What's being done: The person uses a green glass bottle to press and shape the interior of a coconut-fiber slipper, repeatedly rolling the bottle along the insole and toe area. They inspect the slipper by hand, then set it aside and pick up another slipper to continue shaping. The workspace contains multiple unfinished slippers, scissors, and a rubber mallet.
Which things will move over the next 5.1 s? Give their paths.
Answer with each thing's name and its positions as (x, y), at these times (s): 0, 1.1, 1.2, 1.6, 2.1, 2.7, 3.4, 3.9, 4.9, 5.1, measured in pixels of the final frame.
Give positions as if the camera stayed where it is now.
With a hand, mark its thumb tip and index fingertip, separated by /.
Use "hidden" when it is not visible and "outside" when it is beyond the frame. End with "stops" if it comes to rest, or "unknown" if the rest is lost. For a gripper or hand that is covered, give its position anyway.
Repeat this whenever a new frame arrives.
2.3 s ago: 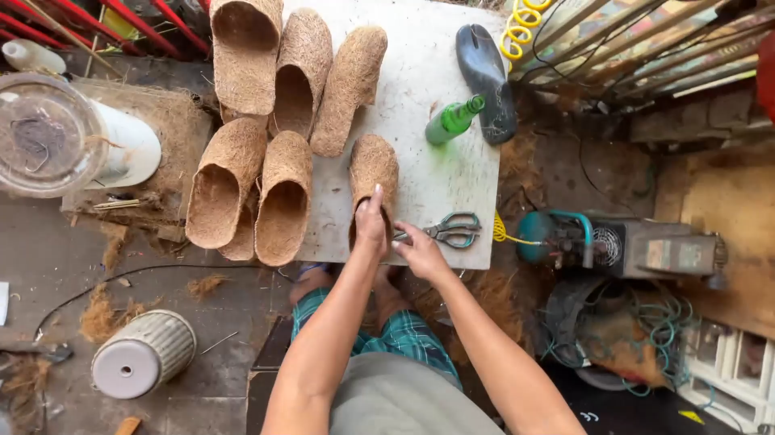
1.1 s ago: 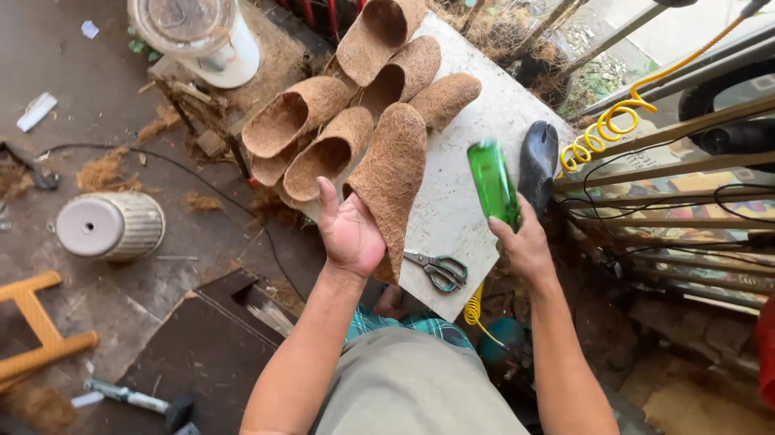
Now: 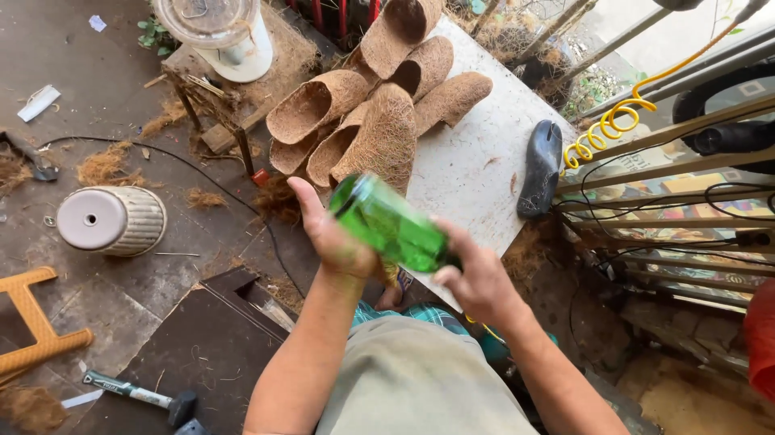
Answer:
coconut-fiber slipper: (381, 157) (363, 150) (368, 141) (367, 159) (358, 178) (341, 190) (376, 207) (373, 210) (356, 211) (363, 206)
green glass bottle: (390, 226) (433, 173) (434, 184) (445, 171) (443, 159) (486, 163) (537, 123) (471, 148) (426, 166) (401, 159)
left hand: (309, 192)/(370, 163) (275, 182)/(379, 142) (274, 183)/(381, 147) (303, 169)/(370, 138) (393, 247)/(412, 226) (375, 243)/(391, 226) (343, 258)/(355, 246) (351, 261)/(361, 250) (359, 252)/(365, 247) (359, 250)/(365, 247)
right hand: (432, 280)/(437, 223) (467, 221)/(440, 240) (443, 244)/(444, 216) (495, 213)/(446, 221) (487, 214)/(477, 194) (454, 236)/(486, 192) (462, 181)/(476, 167) (441, 217)/(477, 190) (442, 241)/(470, 176) (423, 231)/(431, 184)

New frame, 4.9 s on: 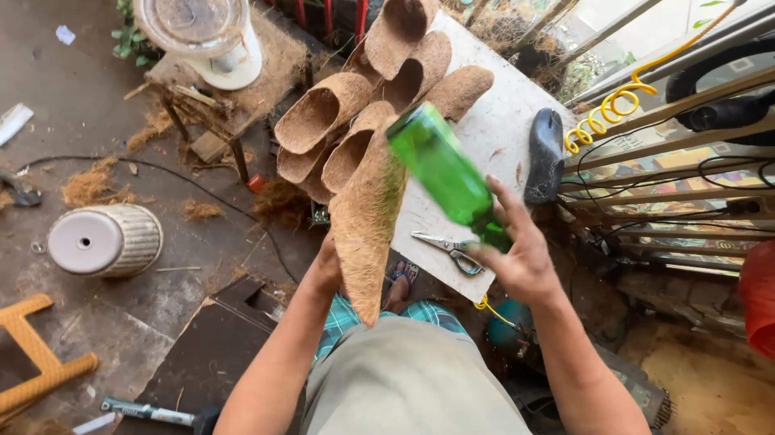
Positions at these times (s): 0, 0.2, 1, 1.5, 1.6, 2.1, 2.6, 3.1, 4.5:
coconut-fiber slipper: (368, 217) (374, 212) (392, 198) (392, 208) (399, 199) (408, 219) (375, 214) (343, 188) (303, 159)
green glass bottle: (446, 172) (421, 168) (500, 136) (469, 143) (490, 132) (492, 133) (463, 150) (422, 166) (385, 245)
left hand: (376, 258)/(380, 252) (375, 257)/(380, 252) (380, 254)/(383, 254) (412, 241)/(414, 245) (413, 243)/(414, 247) (341, 197)/(356, 182) (339, 160)/(340, 147) (329, 181)/(364, 154) (305, 200)/(348, 173)
right hand: (473, 247)/(496, 181) (456, 239)/(460, 192) (461, 214)/(471, 202) (474, 192)/(464, 182) (456, 187)/(458, 182) (440, 193)/(450, 181) (430, 217)/(442, 202) (413, 240)/(429, 217) (402, 290)/(417, 275)

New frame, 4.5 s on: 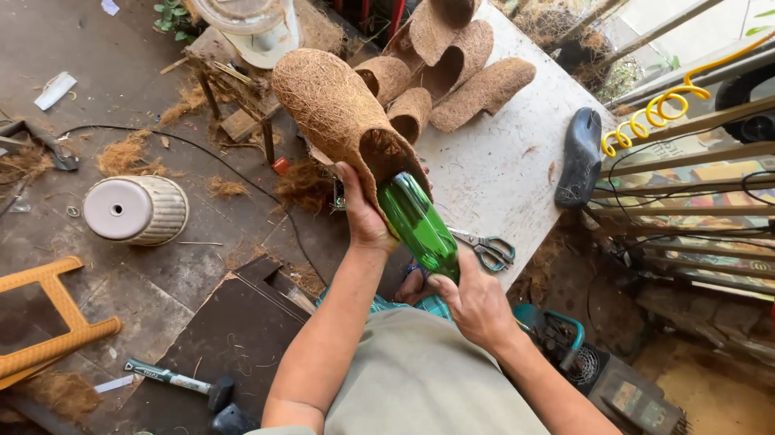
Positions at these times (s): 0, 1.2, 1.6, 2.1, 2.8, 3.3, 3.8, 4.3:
coconut-fiber slipper: (348, 130) (383, 179) (402, 192) (441, 218) (423, 224) (440, 205) (458, 200) (465, 206)
green glass bottle: (420, 226) (506, 182) (541, 195) (569, 234) stops
left hand: (347, 171)/(389, 150) (419, 209)/(399, 175) (442, 215)/(422, 187) (394, 260)/(342, 199) (437, 291)/(364, 243) (435, 279)/(389, 224) (452, 277)/(412, 229) (463, 277)/(426, 233)
right hand: (433, 272)/(448, 259) (511, 179)/(514, 162) (514, 181)/(517, 164) (490, 217)/(489, 216) (467, 201)/(469, 218) (469, 212)/(478, 227) (481, 197)/(494, 221) (487, 185)/(493, 211)

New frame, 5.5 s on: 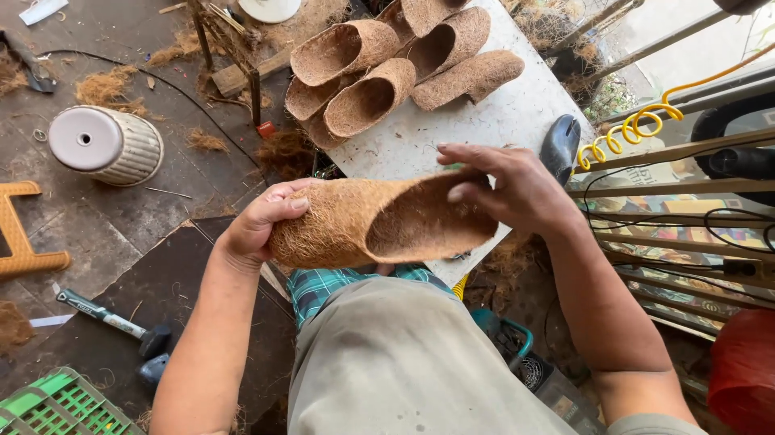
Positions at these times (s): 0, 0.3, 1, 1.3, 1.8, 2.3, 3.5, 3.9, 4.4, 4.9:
coconut-fiber slipper: (378, 220) (381, 219) (382, 220) (386, 203) (374, 177) (382, 215) (386, 224) (397, 241) (388, 228) (375, 219)
green glass bottle: (485, 166) (485, 166) (485, 166) (485, 166) (485, 166) (485, 166) (485, 166) (485, 166) (474, 170) (463, 178)
left hand: (313, 201)/(340, 181) (309, 197)/(336, 179) (308, 210)/(327, 185) (314, 213)/(329, 186) (319, 210)/(335, 187) (370, 256)/(354, 194) (405, 234)/(384, 243) (413, 257)/(410, 243) (418, 262)/(406, 284) (417, 257)/(405, 270)
right hand: (454, 189)/(441, 173) (471, 173)/(462, 159) (488, 158)/(473, 158) (472, 161)/(472, 194) (433, 197)/(440, 158) (423, 193)/(420, 186) (422, 248)/(418, 182) (436, 257)/(424, 199) (482, 164)/(486, 156) (473, 216)/(484, 185)

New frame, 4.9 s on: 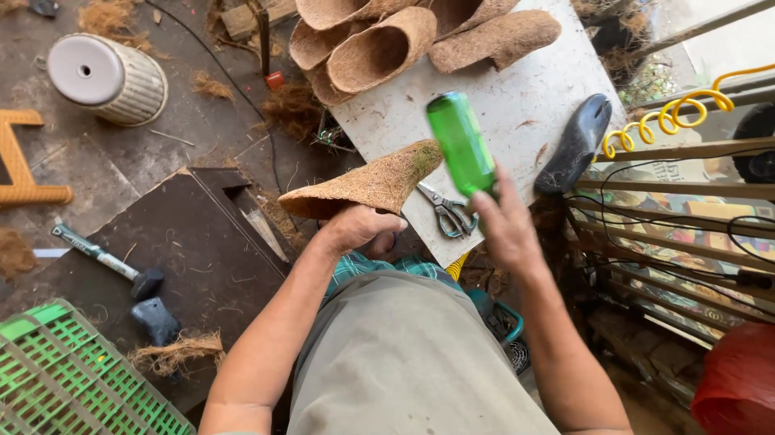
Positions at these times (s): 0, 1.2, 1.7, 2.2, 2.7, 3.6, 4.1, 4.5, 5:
coconut-fiber slipper: (367, 185) (364, 148) (362, 157) (389, 158) (382, 144) (387, 126) (396, 97) (377, 117) (418, 102)
green glass bottle: (463, 147) (383, 154) (498, 86) (520, 64) (517, 63) (475, 70) (551, 37) (471, 47) (388, 136)
left hand: (408, 230)/(393, 242) (327, 196)/(341, 172) (312, 172)/(341, 149) (333, 163)/(391, 131) (344, 167)/(401, 156) (286, 115)/(388, 82) (285, 86)/(370, 58) (307, 107)/(368, 78) (319, 106)/(394, 84)
right hand: (472, 193)/(489, 160) (432, 232)/(405, 206) (502, 181)/(536, 118) (517, 168)/(557, 103) (547, 159)/(569, 92) (479, 174)/(519, 92) (465, 142)/(486, 119) (445, 141)/(460, 123) (418, 208)/(408, 183)

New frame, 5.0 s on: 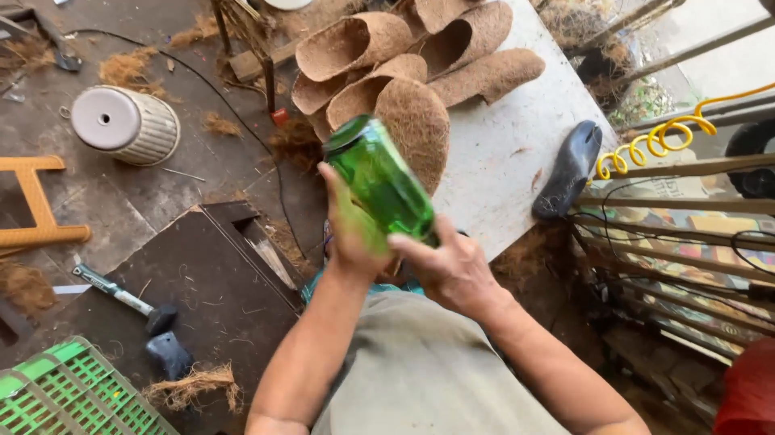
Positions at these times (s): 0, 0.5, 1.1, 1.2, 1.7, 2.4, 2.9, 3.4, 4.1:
coconut-fiber slipper: (406, 157) (372, 164) (387, 171) (385, 164) (391, 177) (376, 180) (341, 188) (349, 187) (390, 195)
green glass bottle: (381, 184) (413, 160) (439, 143) (438, 136) (457, 138) (508, 88) (484, 91) (371, 181) (398, 157)
left hand: (315, 168)/(382, 142) (307, 164)/(377, 127) (330, 165)/(386, 124) (329, 167)/(380, 124) (355, 174)/(401, 125) (424, 231)/(424, 224) (414, 225)/(403, 138) (414, 216)/(402, 127) (355, 153)/(387, 121)
right hand: (415, 248)/(402, 228) (432, 245)/(437, 209) (450, 227)/(462, 189) (457, 225)/(476, 177) (468, 218)/(480, 180) (573, 169)/(573, 114) (534, 168)/(538, 98) (433, 233)/(421, 192) (436, 229)/(440, 187)

